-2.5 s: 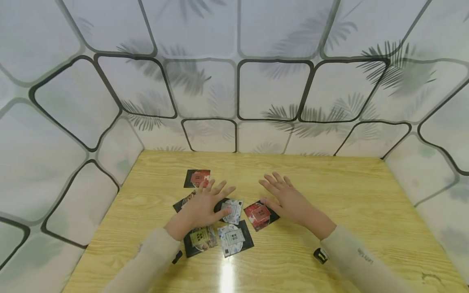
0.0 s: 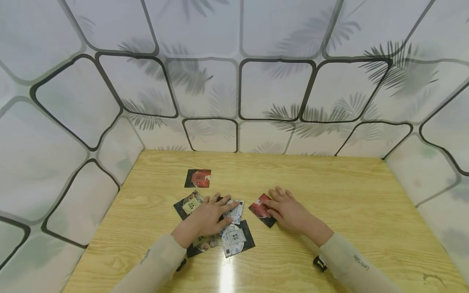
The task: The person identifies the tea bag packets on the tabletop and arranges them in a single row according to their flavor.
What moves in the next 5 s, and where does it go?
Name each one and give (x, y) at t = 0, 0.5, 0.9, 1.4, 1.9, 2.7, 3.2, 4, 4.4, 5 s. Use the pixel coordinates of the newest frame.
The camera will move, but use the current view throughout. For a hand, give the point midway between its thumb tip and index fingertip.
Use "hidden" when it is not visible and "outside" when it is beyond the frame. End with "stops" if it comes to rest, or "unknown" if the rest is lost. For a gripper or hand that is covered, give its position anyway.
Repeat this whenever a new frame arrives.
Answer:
red and black tea packet: (267, 209) (268, 207) (276, 197) (286, 189) (299, 181) (311, 173) stops
right hand: (265, 205) (263, 206) (271, 195) (282, 187) (296, 180) (308, 171) (308, 169) stops

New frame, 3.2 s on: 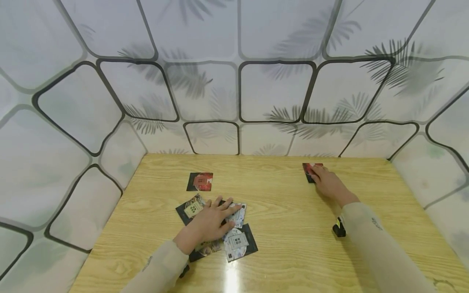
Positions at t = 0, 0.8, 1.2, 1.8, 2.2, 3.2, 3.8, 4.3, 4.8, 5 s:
red and black tea packet: (200, 181) (200, 181) (200, 181) (200, 181) (200, 181) (201, 183) (202, 183) (212, 182) (222, 182) (223, 182)

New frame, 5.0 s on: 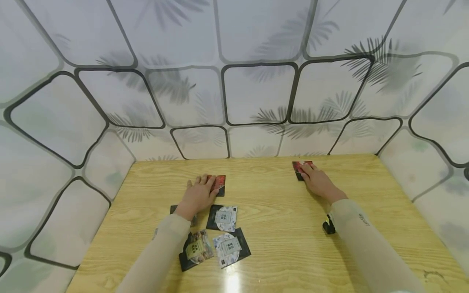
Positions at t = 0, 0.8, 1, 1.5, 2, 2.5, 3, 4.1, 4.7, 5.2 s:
red and black tea packet: (214, 186) (219, 186) (221, 186) (224, 185) (228, 185) (232, 185) (233, 185) (238, 184) hidden hidden

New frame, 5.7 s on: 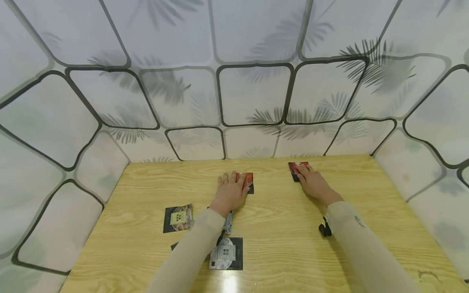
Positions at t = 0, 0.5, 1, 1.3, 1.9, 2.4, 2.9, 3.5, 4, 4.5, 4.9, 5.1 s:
red and black tea packet: hidden (245, 183) (252, 181) (259, 179) (267, 176) (274, 174) hidden hidden hidden (278, 173) stops

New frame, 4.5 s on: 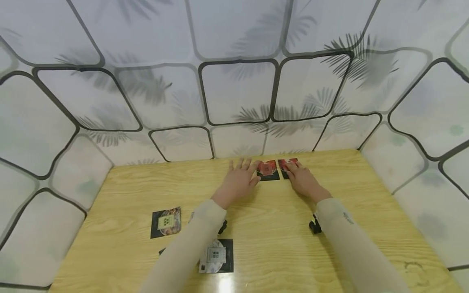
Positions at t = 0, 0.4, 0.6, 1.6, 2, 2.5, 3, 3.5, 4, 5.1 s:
pale blue and black tea packet: (207, 222) (207, 222) (207, 222) (207, 222) (208, 221) (209, 222) (209, 220) (205, 220) (208, 213) (221, 195)
left hand: (259, 169) (241, 179) (231, 185) (207, 210) (210, 215) (212, 215) (213, 214) (207, 215) (212, 210) (225, 192)

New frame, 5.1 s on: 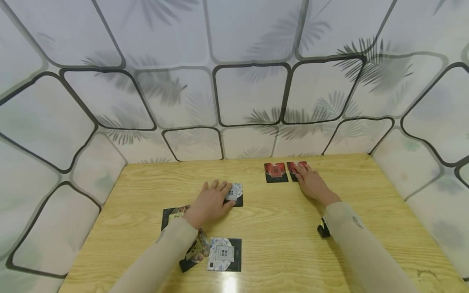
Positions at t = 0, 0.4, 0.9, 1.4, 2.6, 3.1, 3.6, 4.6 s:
pale blue and black tea packet: (230, 195) (234, 189) (239, 183) (245, 178) (250, 175) stops

